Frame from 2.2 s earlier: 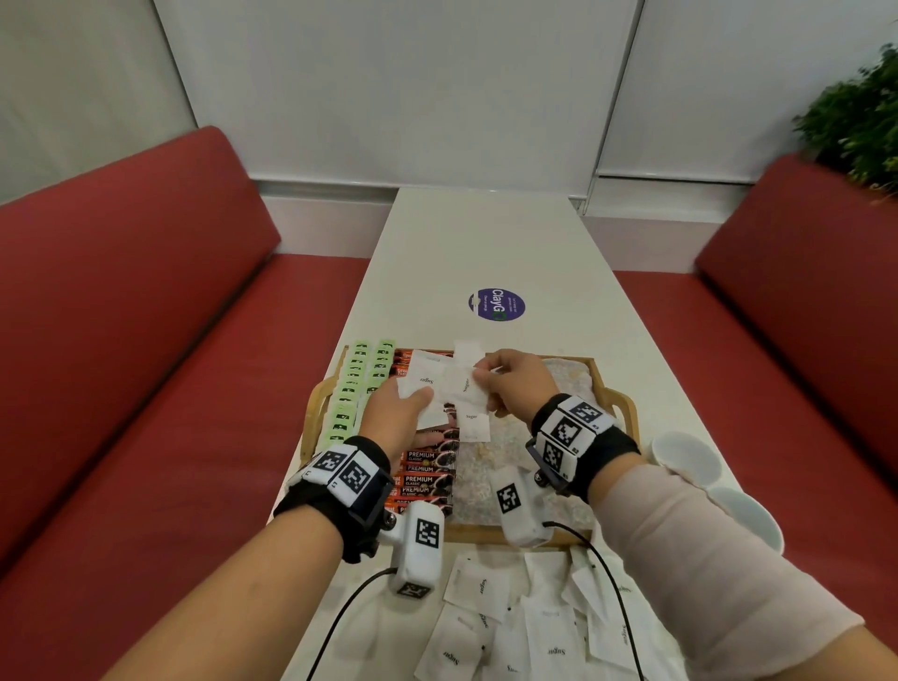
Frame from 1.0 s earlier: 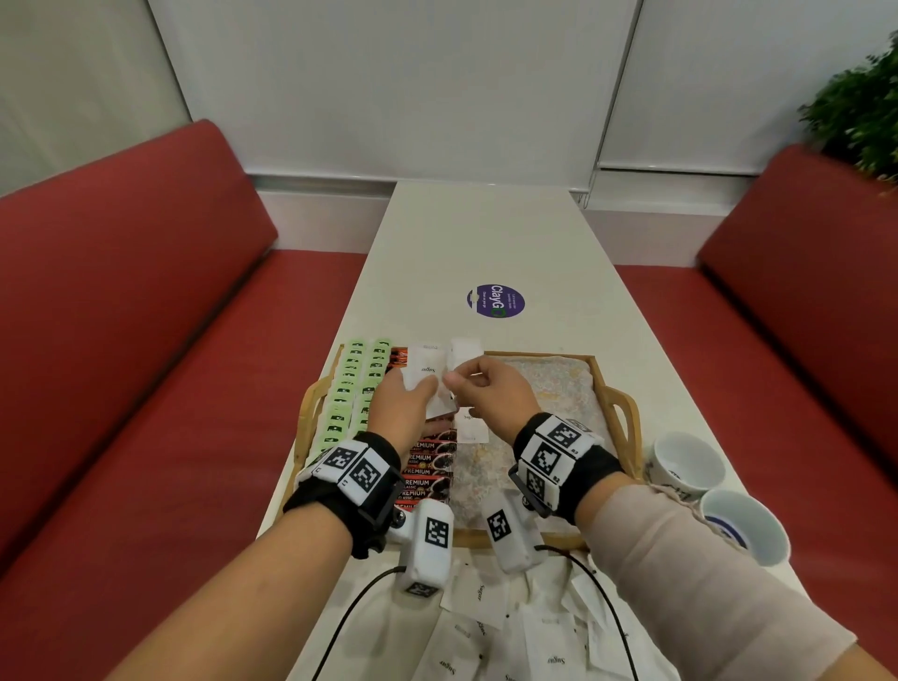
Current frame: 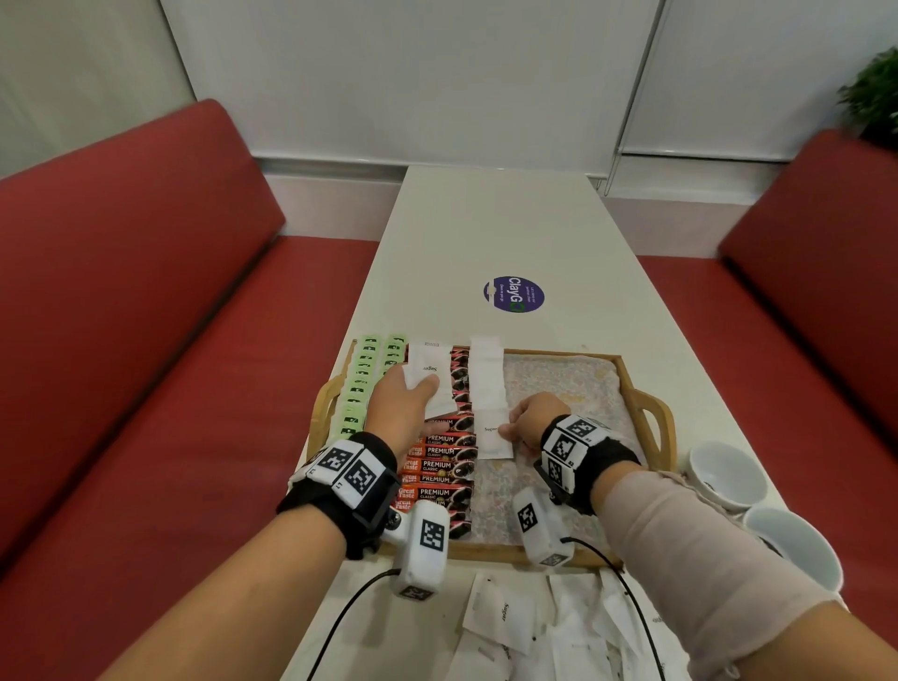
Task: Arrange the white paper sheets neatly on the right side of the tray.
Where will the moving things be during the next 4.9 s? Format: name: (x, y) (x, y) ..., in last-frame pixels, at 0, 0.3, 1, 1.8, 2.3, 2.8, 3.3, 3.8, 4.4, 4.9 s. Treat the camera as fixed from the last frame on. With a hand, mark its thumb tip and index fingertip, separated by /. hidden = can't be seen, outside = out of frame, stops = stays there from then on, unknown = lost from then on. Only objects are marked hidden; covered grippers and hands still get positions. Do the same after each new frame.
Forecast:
small stack of white sugar packets: (429, 376) (432, 377) (443, 414) (435, 395) (435, 392) (435, 395) (458, 402) (489, 425) (497, 451) (491, 462)
white sugar packet: hidden hidden (477, 392) (503, 409) (493, 441) (493, 447) (495, 462) (495, 462) hidden hidden
left hand: (431, 373)/(433, 366) (435, 376)/(437, 367) (444, 396)/(445, 386) (429, 388)/(431, 379) (430, 385)/(437, 377) (429, 388)/(436, 379) (458, 390)/(457, 404) (482, 441)/(491, 404) (453, 413)/(469, 392) (449, 413)/(465, 391)
right hand: (494, 433)/(509, 431) (494, 431)/(515, 435) (490, 376)/(494, 385) (522, 409)/(526, 422) (505, 445)/(513, 447) (501, 447)/(516, 451) (451, 381)/(465, 403) (499, 418)/(496, 424) (512, 443)/(514, 437) (491, 453)/(504, 458)

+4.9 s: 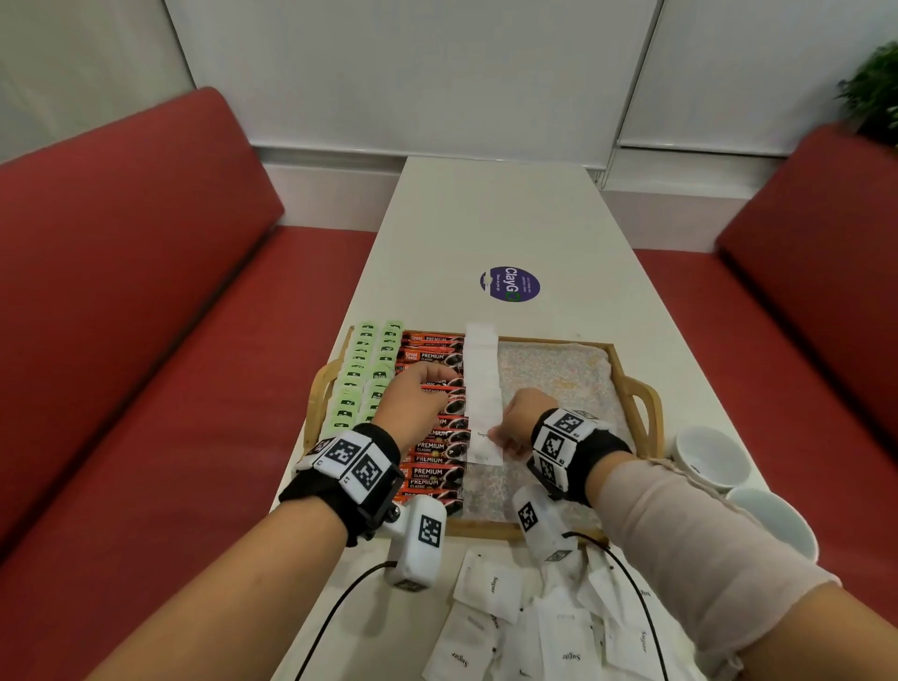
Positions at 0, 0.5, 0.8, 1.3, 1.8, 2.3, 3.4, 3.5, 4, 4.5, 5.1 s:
bunch of white sugar packets: (480, 618) (480, 618) (480, 618) (468, 602) (456, 557) (448, 531) (442, 507) (443, 509) (432, 479) (431, 451) (416, 421)
white sugar packet: hidden hidden hidden hidden hidden hidden hidden hidden (465, 496) (463, 506) (492, 449)
left hand: (443, 395)/(459, 374) (440, 454)/(451, 431) (447, 549)/(447, 517) outside/(438, 588) (456, 644)/(419, 558) (464, 603)/(428, 579) (457, 560)/(457, 522) (461, 561)/(459, 524) (446, 510)/(442, 482) (441, 468)/(435, 448) (412, 428)/(410, 416)
right hand: (484, 436)/(497, 441) (479, 458)/(498, 458) (475, 549)/(480, 539) (486, 615)/(500, 565) (463, 589)/(474, 582) (453, 594)/(471, 562) (443, 515)/(454, 507) (447, 494)/(457, 486) (482, 474)/(480, 473) (465, 473)/(466, 484) (506, 443)/(517, 456)

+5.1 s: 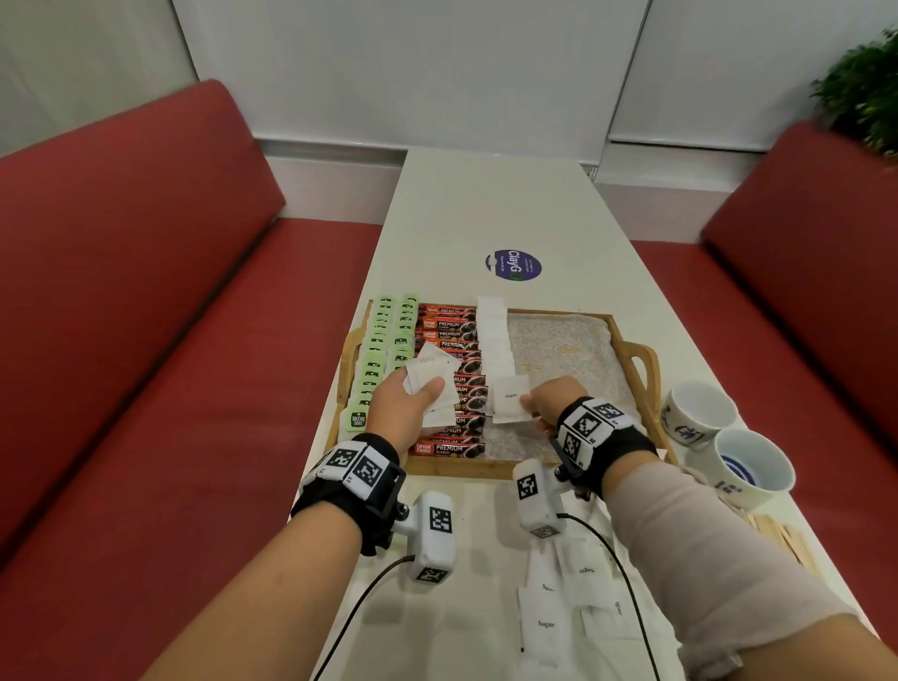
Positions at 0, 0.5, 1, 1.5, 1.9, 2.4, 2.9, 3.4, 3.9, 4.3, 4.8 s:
bunch of white sugar packets: (435, 383) (436, 377) (445, 389) (451, 408) (450, 406) (465, 397) (462, 384) (459, 382) (463, 383) (473, 403) (470, 407)
white sugar packet: hidden hidden hidden (475, 394) (479, 383) (498, 394) (516, 391) (500, 411) (500, 415) (507, 419) (507, 419)
left hand: (440, 380)/(437, 370) (441, 375)/(438, 361) (462, 384)/(442, 369) (451, 386)/(450, 383) (438, 386)/(445, 384) (465, 383)/(461, 370) (455, 370)/(454, 360) (451, 370)/(452, 359) (461, 372)/(454, 360) (482, 380)/(472, 372) (481, 389)/(475, 372)
right hand: (521, 398)/(531, 407) (511, 407)/(528, 416) (492, 356)/(499, 361) (483, 373)/(492, 385) (511, 384)/(509, 384) (501, 380)/(509, 364) (533, 385)/(534, 392) (517, 408)/(518, 422) (511, 390)/(519, 400) (491, 370)/(501, 381) (495, 380)/(505, 380)

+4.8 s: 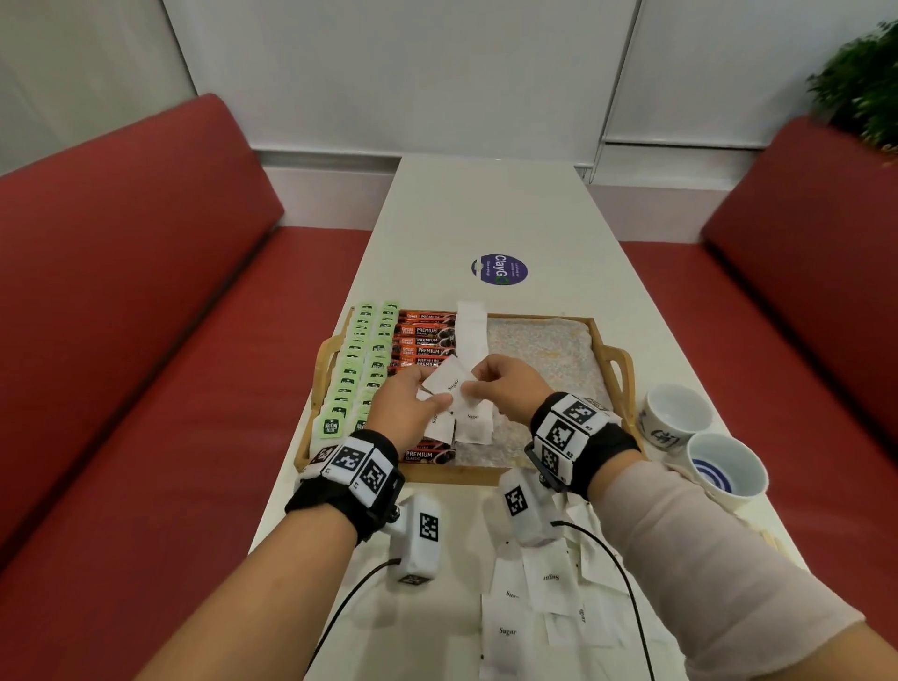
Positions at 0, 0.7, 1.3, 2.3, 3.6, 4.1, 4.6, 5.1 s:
bunch of white sugar packets: (439, 413) (423, 409) (425, 411) (451, 411) (477, 426) (474, 438) stops
white sugar packet: (452, 382) (483, 419) (473, 429) (472, 444) hidden hidden hidden hidden
left hand: (450, 395)/(444, 378) (425, 388)/(425, 364) (428, 390)/(420, 368) (433, 389)/(438, 377) (442, 401)/(451, 390) (464, 439)/(468, 408) (476, 439)/(483, 411) (505, 531)/(500, 494)
right hand: (464, 386)/(473, 386) (494, 418)/(501, 421) (478, 430)/(491, 436) (466, 397)/(461, 399) (485, 425)/(494, 413) (489, 436)/(497, 424) (486, 413)/(506, 410) (510, 491)/(527, 482)

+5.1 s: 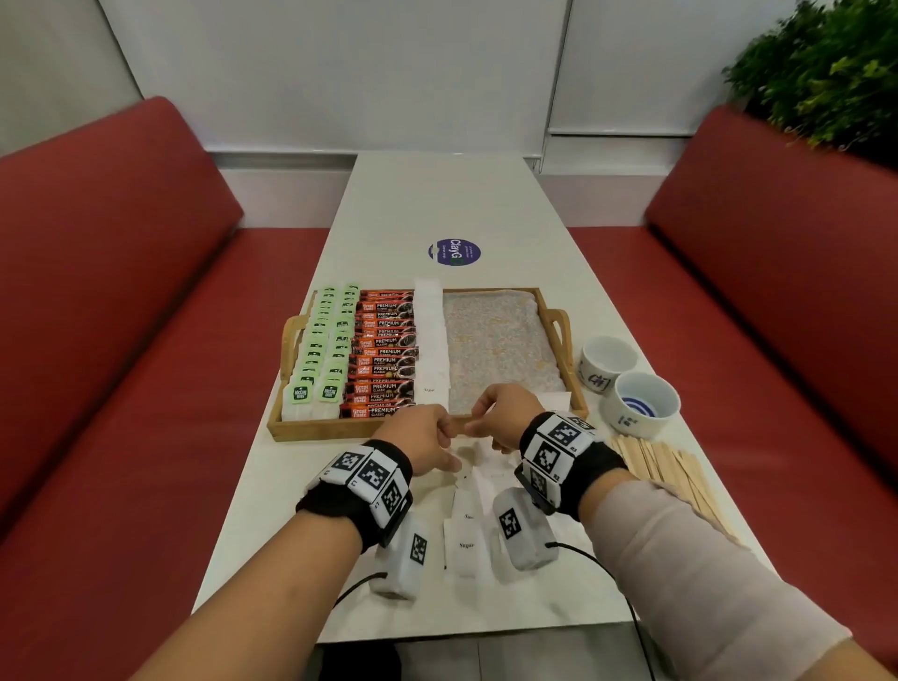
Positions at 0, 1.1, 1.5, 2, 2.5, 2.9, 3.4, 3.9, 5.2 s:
fanned bunch of white sugar packets: (484, 506) (485, 509) (475, 475) (474, 436) (456, 411) (449, 385) (437, 353) (384, 327) (396, 338)
white sugar packet: hidden hidden hidden hidden hidden (478, 382) (473, 373) (446, 374) (423, 356)
left hand: (461, 465)/(456, 436) (474, 511)/(457, 503) (462, 473)/(459, 462) (458, 416)/(466, 418) (467, 422)/(465, 396) (465, 399)/(457, 376) (448, 368)/(436, 344) (398, 340)/(380, 322) (414, 351)/(400, 331)
right hand: (463, 430)/(477, 419) (491, 500)/(509, 462) (480, 471)/(500, 443) (475, 425)/(498, 420) (468, 397)/(483, 402) (481, 372)/(487, 386) (465, 362)/(476, 362) (453, 372)/(461, 372) (423, 341)/(436, 326)

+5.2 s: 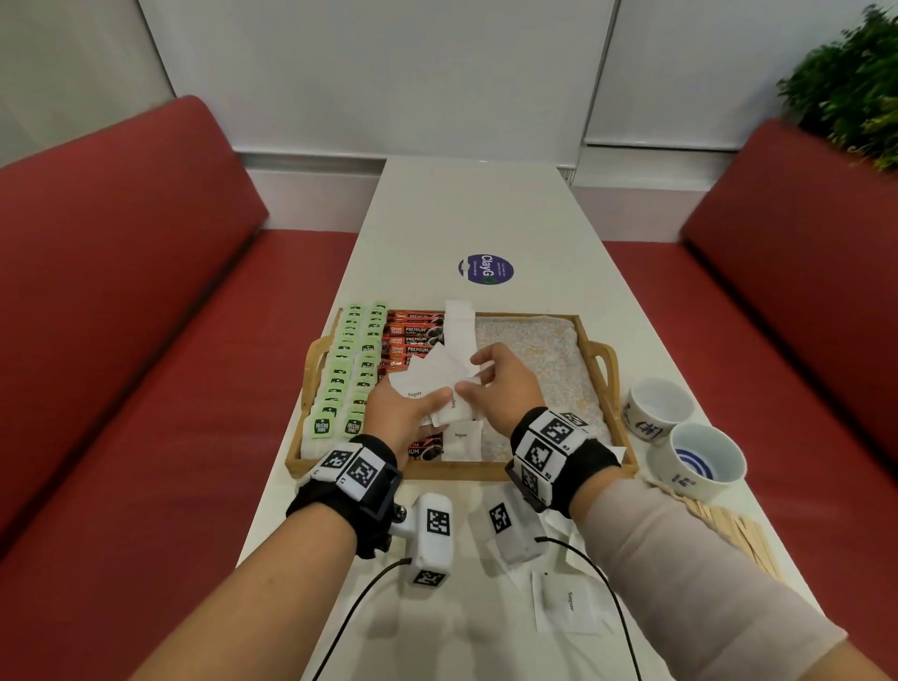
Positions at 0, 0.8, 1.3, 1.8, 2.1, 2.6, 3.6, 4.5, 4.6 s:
fanned bunch of white sugar packets: (431, 379) (434, 388) (436, 367) (436, 305) (436, 295) (436, 296) (436, 313) stops
white sugar packet: (457, 396) (466, 388) (470, 381) (498, 303) (499, 310) (489, 317) hidden hidden hidden
white sugar packet: hidden hidden hidden hidden hidden hidden (456, 294) (478, 287) (493, 295)
left hand: (449, 391)/(433, 366) (453, 399)/(439, 376) (452, 373)/(437, 356) (433, 304)/(433, 299) (431, 296)/(435, 291) (435, 299)/(441, 295) (439, 308)/(443, 296) (440, 314)/(442, 301) (437, 314)/(438, 304)
right hand: (458, 379)/(472, 362) (480, 394)/(483, 398) (475, 387)/(473, 378) (513, 315)/(508, 311) (514, 321)/(509, 317) (497, 327)/(498, 315) (461, 294)/(461, 298) (484, 298)/(491, 298) (501, 304)/(501, 301)

